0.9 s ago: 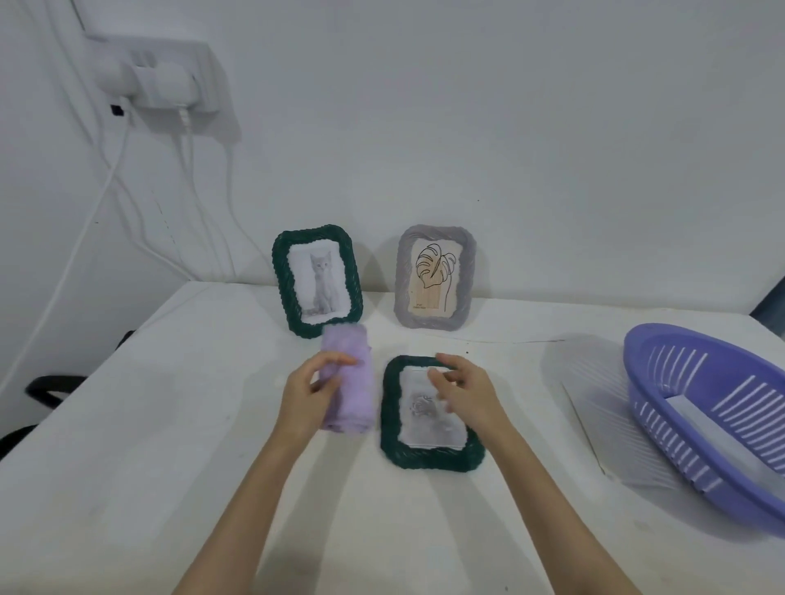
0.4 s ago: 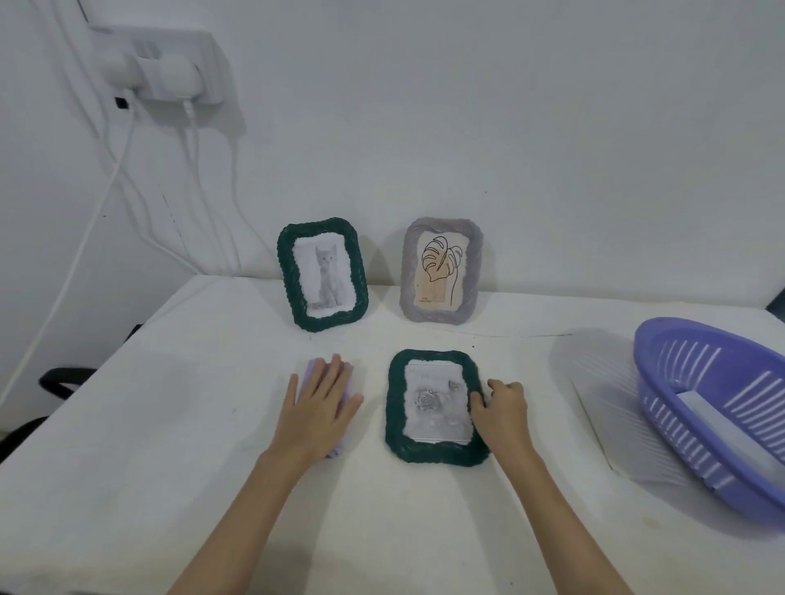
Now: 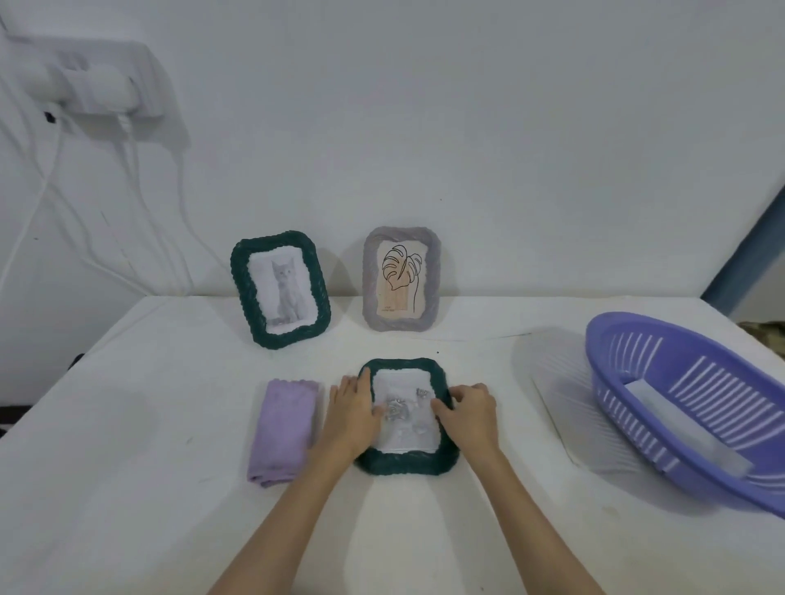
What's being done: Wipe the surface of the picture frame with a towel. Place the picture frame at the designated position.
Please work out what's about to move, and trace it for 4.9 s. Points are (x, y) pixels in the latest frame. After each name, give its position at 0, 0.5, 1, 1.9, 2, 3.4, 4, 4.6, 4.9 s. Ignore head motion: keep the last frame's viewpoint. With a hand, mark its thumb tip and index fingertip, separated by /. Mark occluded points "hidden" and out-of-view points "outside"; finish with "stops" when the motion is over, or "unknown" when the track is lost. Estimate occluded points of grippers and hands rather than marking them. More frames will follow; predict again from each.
green picture frame with rose drawing: (406, 416) (448, 366) (473, 348) (501, 290) (500, 289) (508, 292) stops
purple plastic basket: (693, 411) (693, 411) (693, 411) (693, 411) (693, 411) (693, 411) (723, 413) (769, 413) (773, 415)
left hand: (383, 400)/(364, 364) (423, 370)/(407, 306) (451, 347)/(435, 286) (475, 293)/(473, 238) (474, 292)/(473, 239) (474, 326)/(476, 261) (528, 371)/(520, 347) (583, 414)/(544, 351) (585, 415)/(556, 351)
right hand: (435, 396)/(446, 396) (477, 363)/(495, 331) (494, 327)/(526, 290) (518, 280)/(534, 259) (514, 282)/(547, 255) (508, 342)/(554, 284) (583, 367)/(592, 334) (644, 372)/(653, 330) (644, 372)/(665, 327)

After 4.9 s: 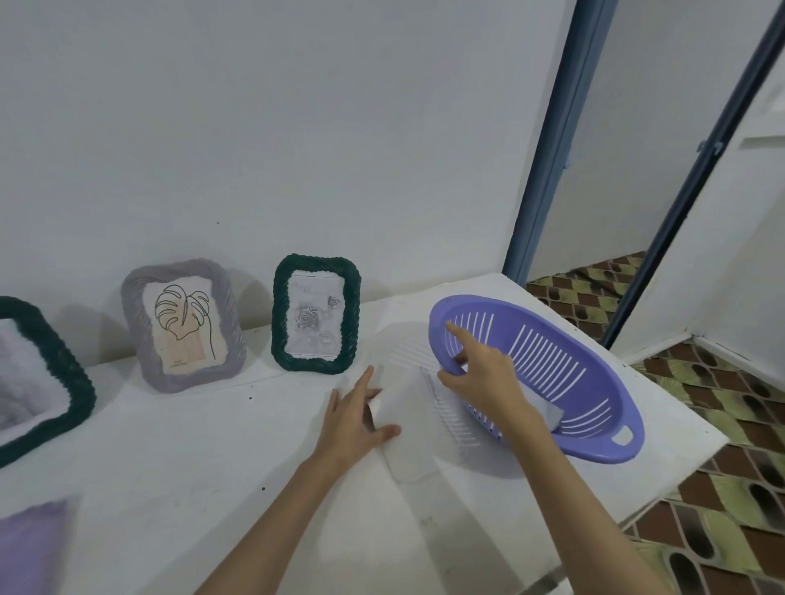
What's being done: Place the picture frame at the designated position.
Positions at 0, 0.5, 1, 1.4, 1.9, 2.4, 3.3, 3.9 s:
stack of paper prints with rose drawing: (415, 420) (343, 395) (285, 387) (259, 400) (270, 392) (459, 325) (475, 391) (477, 385)
purple plastic basket: (536, 377) (505, 380) (497, 386) (497, 386) (497, 386) (497, 386) (497, 386) (492, 379)
left hand: (401, 424)/(369, 364) (326, 409)/(267, 364) (217, 388)/(265, 381) (234, 413)/(247, 401) (250, 428)/(253, 374) (454, 345)/(434, 282) (456, 367)/(438, 318) (423, 352)/(414, 320)
right hand: (439, 367)/(449, 318) (405, 382)/(423, 324) (275, 378)/(323, 325) (277, 407)/(253, 368) (294, 417)/(265, 364) (479, 342)/(470, 277) (491, 365)/(466, 317) (529, 352)/(532, 316)

